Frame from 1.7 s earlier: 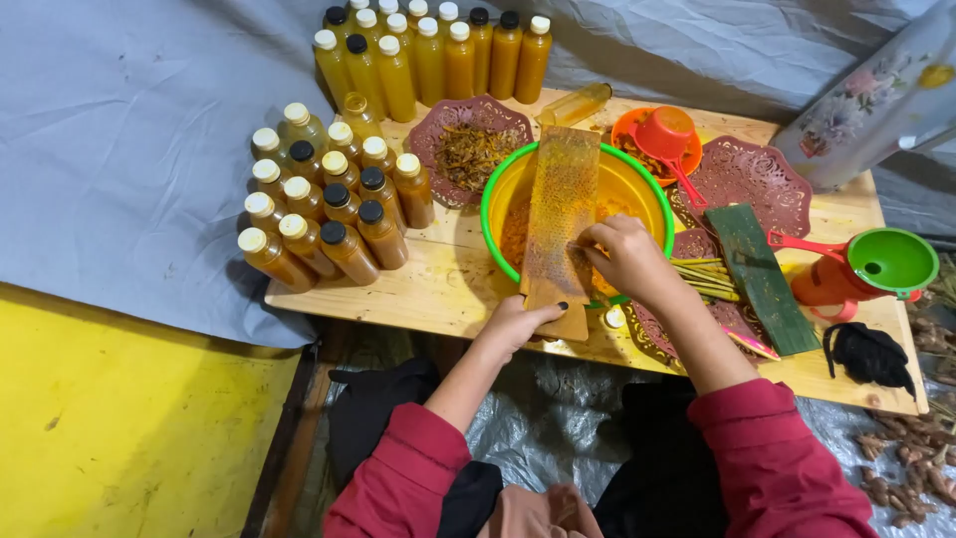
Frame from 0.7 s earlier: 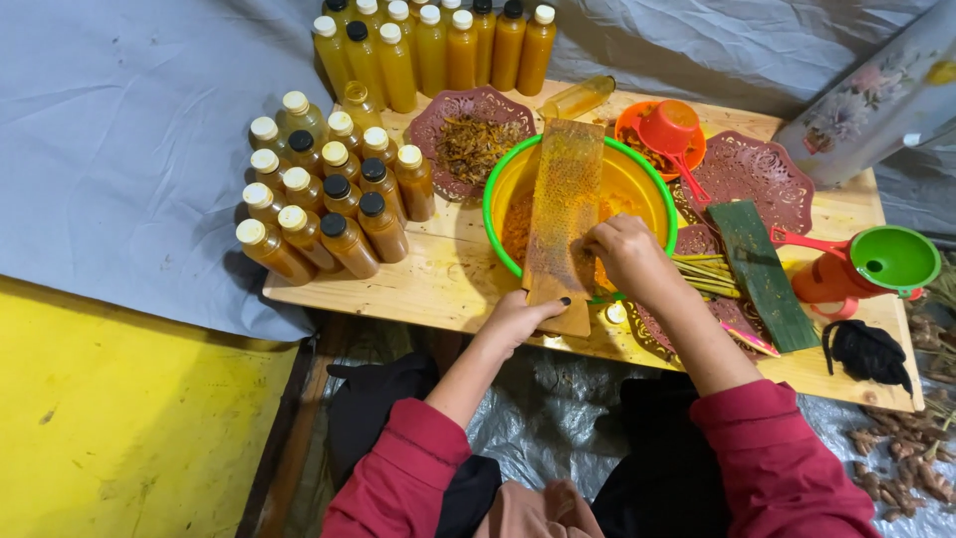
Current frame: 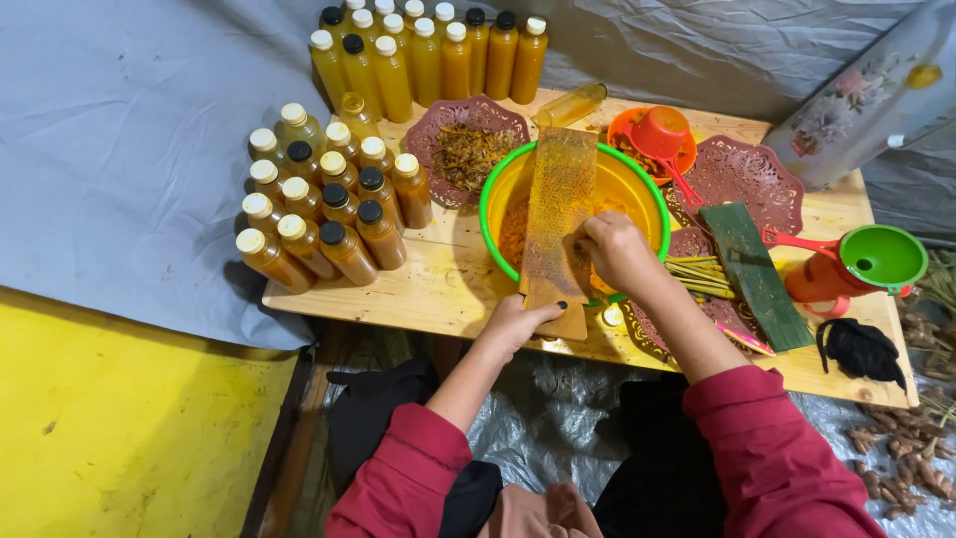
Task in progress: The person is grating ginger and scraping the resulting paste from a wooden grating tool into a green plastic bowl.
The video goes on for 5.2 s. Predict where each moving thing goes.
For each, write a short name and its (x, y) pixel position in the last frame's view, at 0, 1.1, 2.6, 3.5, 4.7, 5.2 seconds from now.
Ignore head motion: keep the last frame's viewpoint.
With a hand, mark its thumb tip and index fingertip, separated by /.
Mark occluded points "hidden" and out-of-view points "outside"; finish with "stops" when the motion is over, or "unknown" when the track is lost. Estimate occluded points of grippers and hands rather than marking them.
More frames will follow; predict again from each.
small piece of ginger root: (577, 241) (577, 247) (577, 234) (571, 262) (573, 256) (576, 251)
right hand: (583, 243)/(582, 241) (584, 244)/(581, 245) (578, 234)/(578, 238) (580, 262)/(583, 265) (585, 257)/(588, 264) (586, 256)/(586, 259)

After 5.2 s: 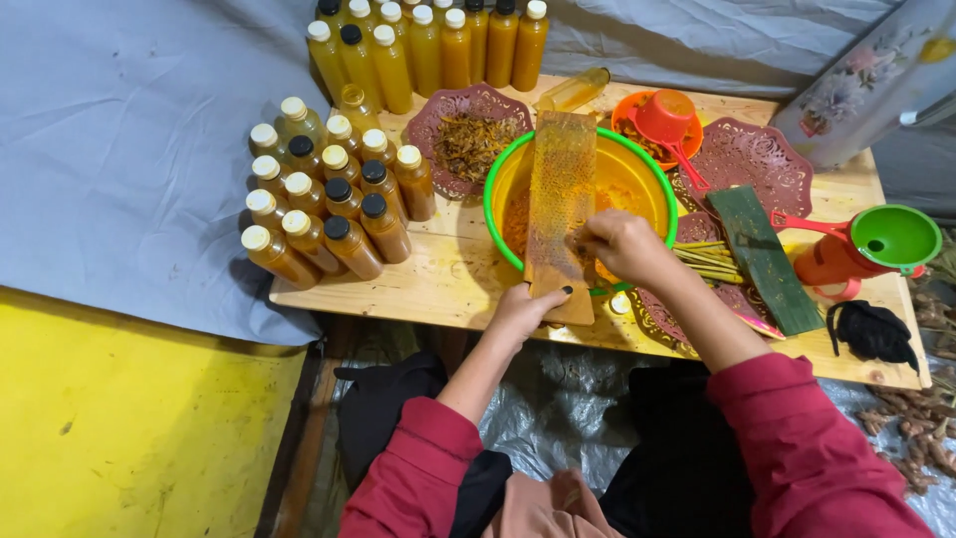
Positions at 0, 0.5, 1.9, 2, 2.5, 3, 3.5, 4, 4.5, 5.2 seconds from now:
small piece of ginger root: (578, 241) (583, 228) (577, 224) (578, 237) (583, 224) (594, 220) (581, 224) (580, 225) (582, 226) hidden
left hand: (568, 294)/(556, 299) (572, 296)/(556, 300) (570, 296)/(557, 300) (570, 297)/(556, 300) (577, 301)/(548, 304) (508, 267)/(493, 280) (511, 244)/(503, 224) (522, 248)/(507, 241) (508, 280)/(505, 284) (535, 306)/(515, 318)
right hand: (588, 245)/(588, 249) (592, 233)/(594, 233) (586, 226)/(588, 228) (587, 237)/(589, 241) (589, 224)/(589, 223) (608, 222)/(595, 225) (587, 228)/(583, 224) (592, 229)/(586, 217) (601, 234)/(586, 217) (594, 230)/(594, 223)

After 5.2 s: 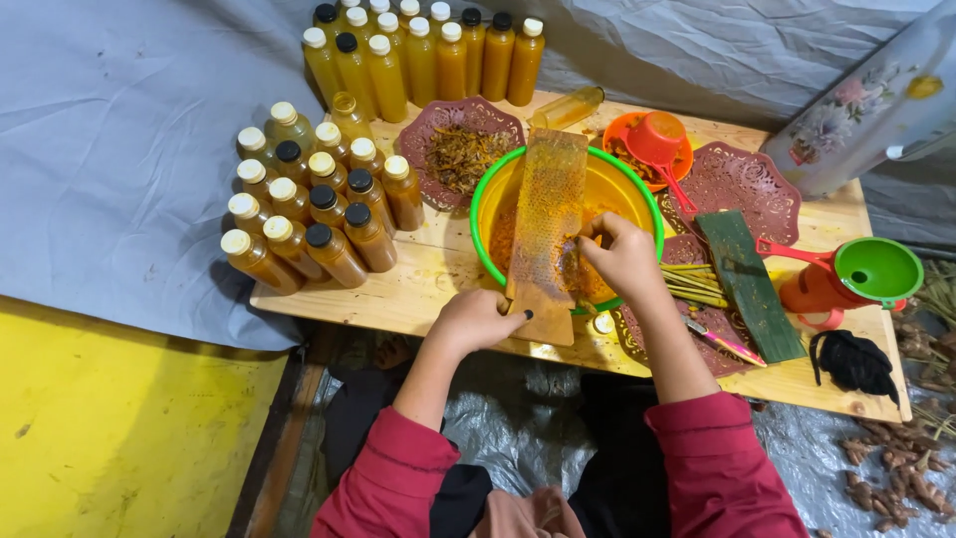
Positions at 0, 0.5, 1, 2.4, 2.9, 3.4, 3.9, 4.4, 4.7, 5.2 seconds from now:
left hand: (522, 320)/(502, 330) (525, 316)/(505, 322) (542, 314)/(512, 319) stops
right hand: (585, 246)/(585, 239) (576, 240)/(577, 225) (584, 240)/(587, 232) (572, 253)/(576, 247) (583, 247)/(586, 241) (577, 268)/(578, 261) (580, 283)/(584, 279) (573, 274)/(577, 269) (578, 285)/(577, 283) (581, 264)/(583, 258)

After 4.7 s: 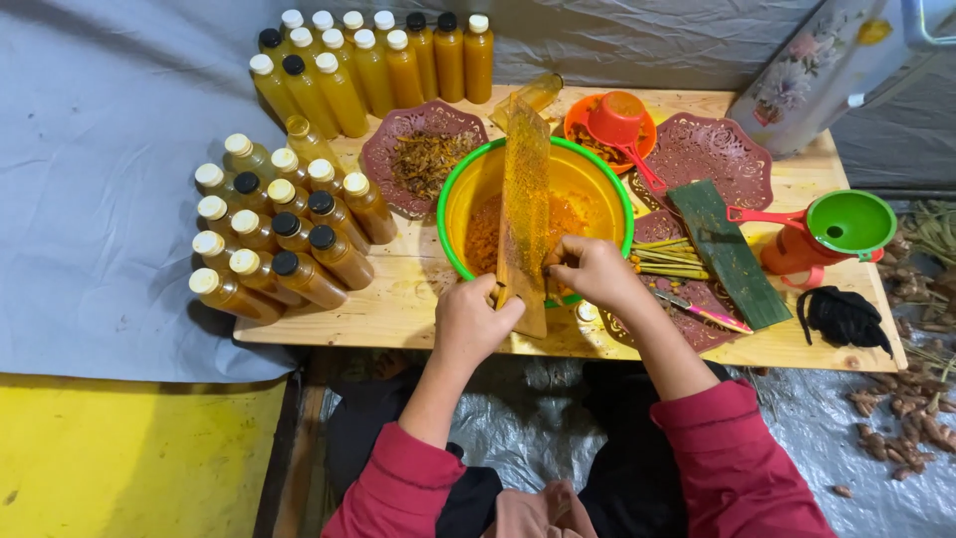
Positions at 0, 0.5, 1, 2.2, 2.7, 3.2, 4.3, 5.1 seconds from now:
left hand: (515, 304)/(492, 314) (516, 304)/(493, 314) (517, 306)/(493, 315) (518, 304)/(494, 314) (518, 305)/(494, 314) (518, 305)/(495, 314) (498, 313)/(482, 328) (520, 312)/(516, 321)
right hand: (555, 275)/(554, 272) (556, 253)/(557, 246) (562, 232)/(565, 227) (560, 231)/(563, 225) (568, 225)/(570, 222) (559, 233)/(559, 226) (553, 259)/(557, 257) (542, 260)/(545, 258)

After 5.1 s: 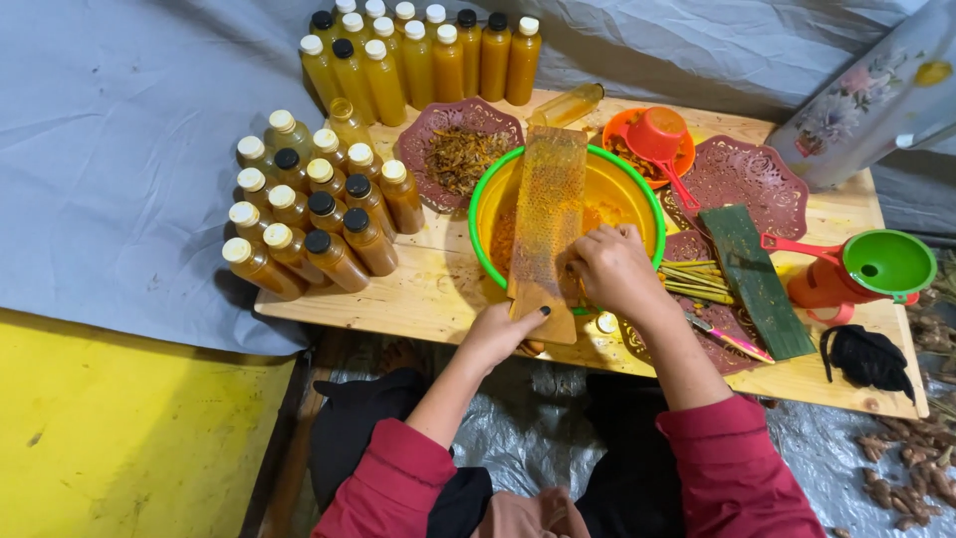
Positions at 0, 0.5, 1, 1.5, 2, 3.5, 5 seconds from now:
small piece of ginger root: (566, 263) (570, 251) (572, 247) (574, 245) (572, 247) (566, 265) (583, 247)
right hand: (572, 265)/(575, 264) (576, 246)/(584, 250) (578, 232)/(581, 245) (577, 229)/(580, 242) (579, 234)/(582, 245) (568, 260)/(577, 263) (585, 253)/(586, 244)

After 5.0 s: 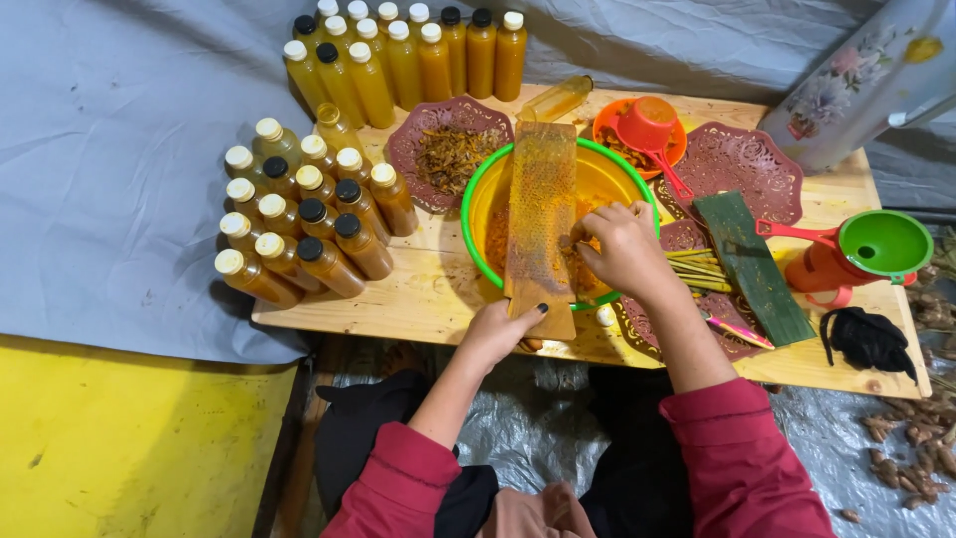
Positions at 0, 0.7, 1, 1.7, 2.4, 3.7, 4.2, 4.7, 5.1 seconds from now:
small piece of ginger root: (577, 242) (564, 250) (564, 258) (564, 256) (562, 252) (566, 244) hidden hidden hidden
left hand: (554, 314)/(540, 327) (553, 313)/(539, 323) (551, 313)/(539, 326) (552, 311)/(539, 323) (550, 313)/(540, 329) (556, 312)/(540, 327) (493, 249)/(474, 277) (496, 252)/(485, 217) (502, 249)/(494, 220)
right hand: (579, 248)/(579, 240) (570, 251)/(576, 251) (573, 257)/(579, 252) (572, 262)/(577, 253) (564, 254)/(573, 253) (575, 243)/(581, 245) (620, 220)/(618, 212) (676, 271)/(669, 260) (642, 271)/(650, 261)

